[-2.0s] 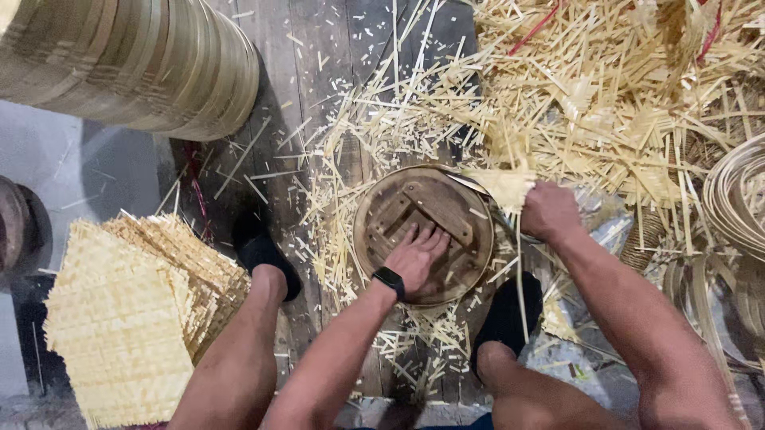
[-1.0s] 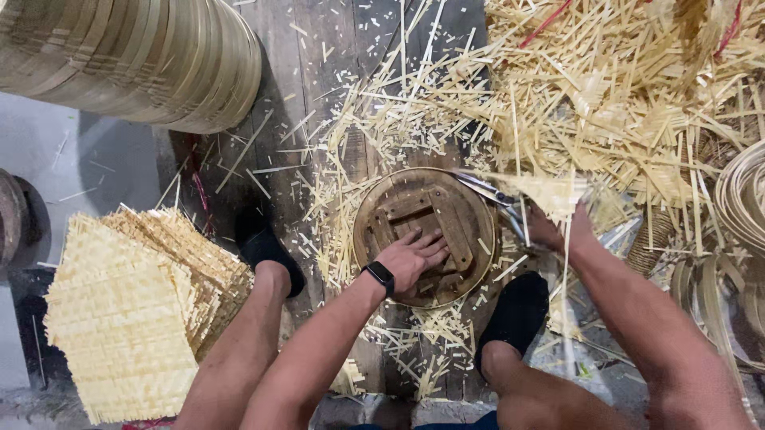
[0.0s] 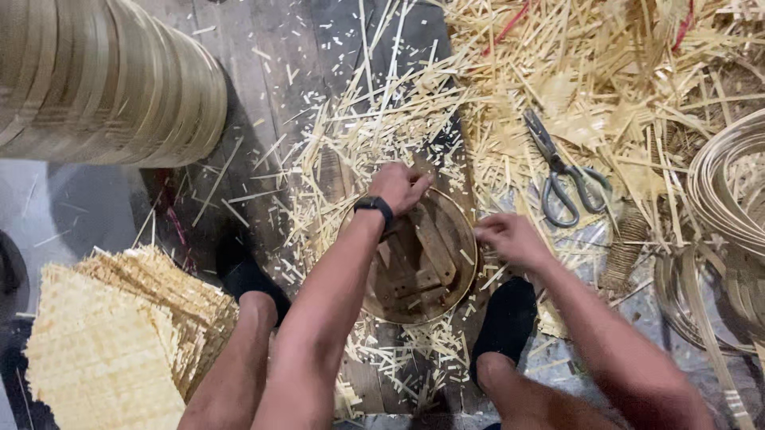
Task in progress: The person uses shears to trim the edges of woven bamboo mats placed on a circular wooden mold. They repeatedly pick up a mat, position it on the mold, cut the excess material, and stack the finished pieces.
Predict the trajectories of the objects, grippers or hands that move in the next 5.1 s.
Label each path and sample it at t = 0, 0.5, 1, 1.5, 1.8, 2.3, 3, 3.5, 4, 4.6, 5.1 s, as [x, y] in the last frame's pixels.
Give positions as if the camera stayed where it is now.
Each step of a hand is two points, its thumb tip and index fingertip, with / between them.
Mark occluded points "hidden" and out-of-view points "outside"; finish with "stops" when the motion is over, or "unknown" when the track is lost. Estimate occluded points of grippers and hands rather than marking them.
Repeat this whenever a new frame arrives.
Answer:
round wooden mold: [412, 253] [411, 258] [409, 264] [403, 257] [419, 231] [409, 231] [433, 227] [472, 232] [456, 270] [401, 216] [401, 216]
round woven bamboo tray: [410, 254] [409, 259] [406, 265] [404, 258] [419, 230] [410, 229] [407, 208] [320, 194] [392, 228] [325, 73] outside
left hand: [430, 180]/[423, 178] [441, 196]/[424, 192] [424, 185]/[415, 185] [344, 231]/[337, 230] [374, 286]/[375, 300] [387, 288]/[382, 287] [382, 270]/[367, 234] [216, 198]/[231, 198] [350, 187]/[331, 176] [291, 186]/[300, 174] outside
right hand: [479, 233]/[485, 227] [470, 239]/[471, 240] [466, 245]/[474, 241] [465, 261]/[474, 258] [484, 242]/[489, 237] [475, 236]/[485, 230] [444, 215]/[432, 238] [522, 220]/[484, 212] [489, 276]/[478, 278] [483, 275]/[485, 280] [487, 274]/[488, 271]

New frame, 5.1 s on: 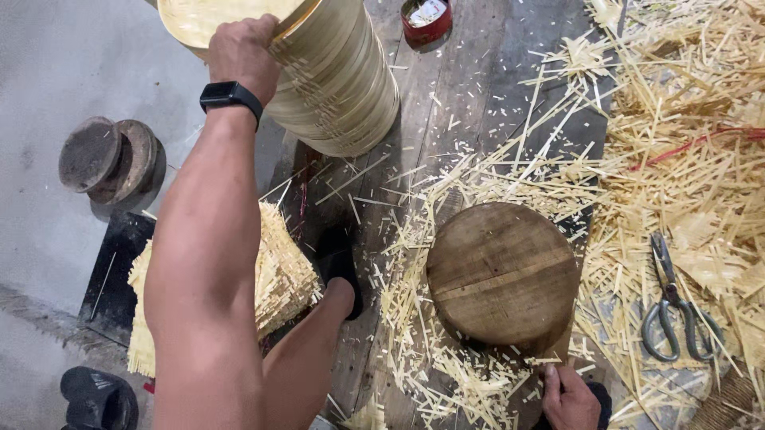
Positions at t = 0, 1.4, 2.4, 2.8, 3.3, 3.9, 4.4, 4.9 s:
woven bamboo mat: [146, 305] [204, 273] [499, 282] [500, 276] [501, 271] [501, 272] [478, 269] [473, 258]
left hand: [264, 46]/[272, 28] [274, 302]/[225, 272] [490, 353]/[493, 346] [426, 274]/[417, 268] [427, 280]/[419, 279] [434, 275]/[429, 267] [419, 277]/[397, 259] [413, 265]/[393, 249]
right hand: [550, 369]/[550, 367] [550, 366]/[553, 371] [565, 315]/[566, 313] [566, 314]/[577, 307] [492, 314]/[502, 279] [491, 314]/[501, 279] [721, 348]/outside outside

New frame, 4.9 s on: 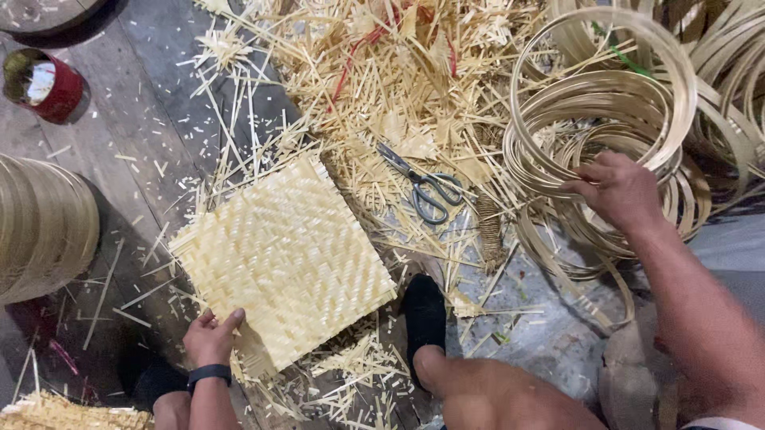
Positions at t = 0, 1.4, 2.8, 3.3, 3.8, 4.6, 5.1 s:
thin bamboo hoop: [602, 96] [645, 22] [252, 244] [289, 279] [293, 265] [297, 257] [305, 257]
left hand: [239, 312]/[213, 315] [217, 293]/[153, 294] [163, 324]/[194, 319] [166, 307]/[192, 327] [224, 302]/[215, 298] [241, 299]/[231, 294] [247, 294]/[240, 293]
right hand: [566, 188]/[576, 175] [629, 122]/[621, 114] [357, 254]/[354, 249] [337, 170]/[360, 197] [348, 225]/[349, 215] [354, 230]/[355, 221] [362, 228]/[366, 220]

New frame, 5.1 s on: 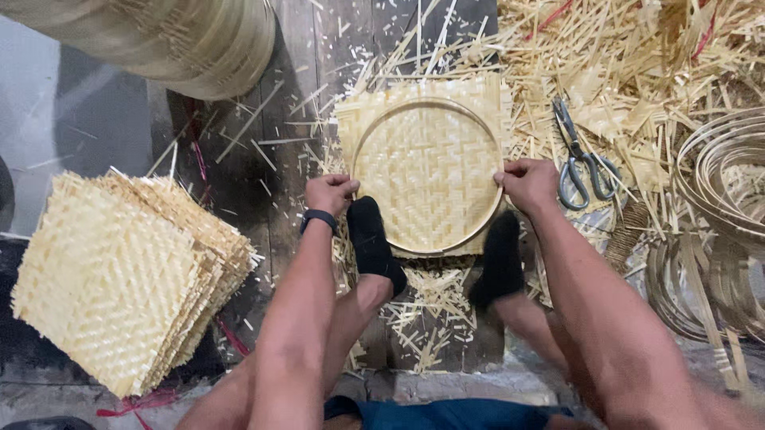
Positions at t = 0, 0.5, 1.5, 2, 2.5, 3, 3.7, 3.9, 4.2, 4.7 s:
woven bamboo mat: [424, 167] [430, 175] [429, 190] [429, 197] [415, 188] [408, 199] [432, 214] [429, 232] [434, 223] [444, 220]
thin bamboo hoop: [427, 177] [436, 186] [429, 191] [429, 198] [415, 191] [408, 201] hidden hidden hidden hidden
left hand: [358, 184]/[351, 180] [420, 112]/[420, 101] [421, 116]/[407, 131] [377, 137]/[370, 159] [320, 171]/[322, 176] [325, 188]/[327, 194] [329, 187]/[351, 185] [343, 202]/[340, 200] [421, 240]/[380, 218] [414, 238]/[407, 208]
right hand: [498, 177]/[505, 171] [400, 265]/[398, 225] [469, 125]/[475, 140] [477, 125]/[475, 150] [594, 128]/[605, 141] [487, 209]/[492, 209] [517, 176]/[509, 198] [507, 197]/[501, 197] [445, 217]/[439, 181] [460, 221]/[465, 186]

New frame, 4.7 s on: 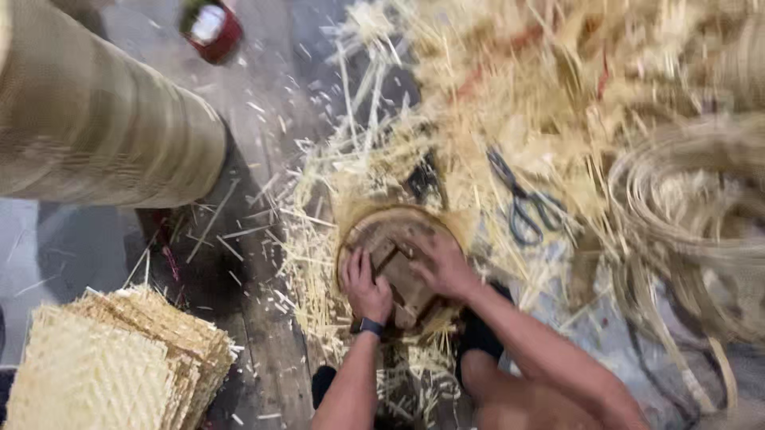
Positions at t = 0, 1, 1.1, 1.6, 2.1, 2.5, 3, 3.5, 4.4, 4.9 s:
metal shears with grey handles: [518, 192] [476, 248] [464, 244] [471, 239] [462, 245] [445, 233] [444, 225] [456, 228] [466, 233] [458, 231]
round wooden mold: [400, 269] [386, 265] [387, 266] [391, 266] [391, 276] [382, 276] [392, 273] [393, 276] [390, 274] [398, 277]
woven bamboo mat: [400, 265] [385, 260] [387, 261] [392, 266] [391, 276] [382, 276] [392, 273] [393, 276] [390, 274] [398, 277]
left hand: [378, 287]/[367, 259] [425, 277]/[402, 235] [426, 280]/[405, 236] [421, 296]/[417, 247] [402, 310]/[419, 267] [427, 276]/[382, 252] [431, 297]/[398, 256] [414, 321]/[406, 271] [432, 291]/[398, 240] [429, 313]/[423, 252]
right hand: [413, 265]/[408, 233] [479, 266]/[499, 251] [469, 262]/[491, 255] [483, 249]/[496, 240] [468, 254]/[481, 229] [457, 251]/[473, 226] [460, 239]/[473, 222] [477, 239]/[487, 230] [485, 247]/[492, 233] [484, 245]/[491, 231]

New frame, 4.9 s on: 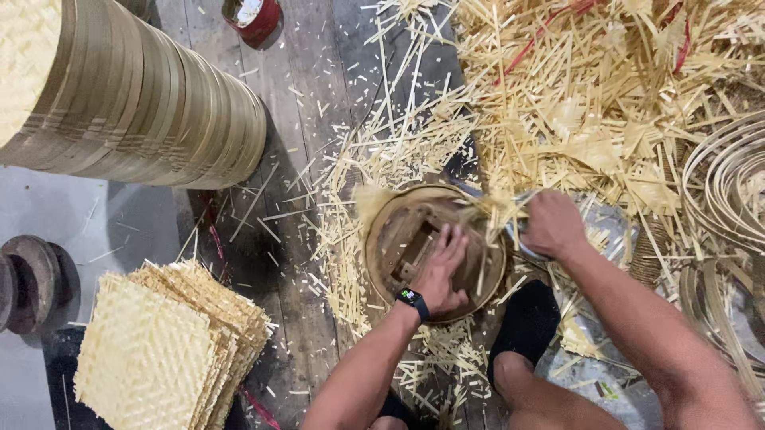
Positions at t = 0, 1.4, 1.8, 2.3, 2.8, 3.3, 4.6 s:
metal shears with grey handles: [502, 209] [499, 198] [499, 202] [502, 203] [541, 165] [590, 171] [590, 171]
round wooden mold: [434, 252] [429, 243] [430, 247] [432, 250] [431, 251] [447, 256] [428, 229]
woven bamboo mat: [434, 252] [429, 243] [430, 247] [432, 250] [431, 251] [447, 256] [428, 229]
left hand: [463, 291]/[462, 229] [471, 285]/[450, 235] [453, 295]/[457, 248] [421, 301]/[450, 267] [432, 301]/[451, 270] [465, 186]/[450, 189] [412, 295]/[413, 293]
right hand: [529, 226]/[539, 212] [522, 218]/[536, 214] [531, 216]/[533, 206] [533, 223]/[543, 214] [540, 204]/[562, 191] [501, 237]/[502, 241] [497, 245]/[500, 246]

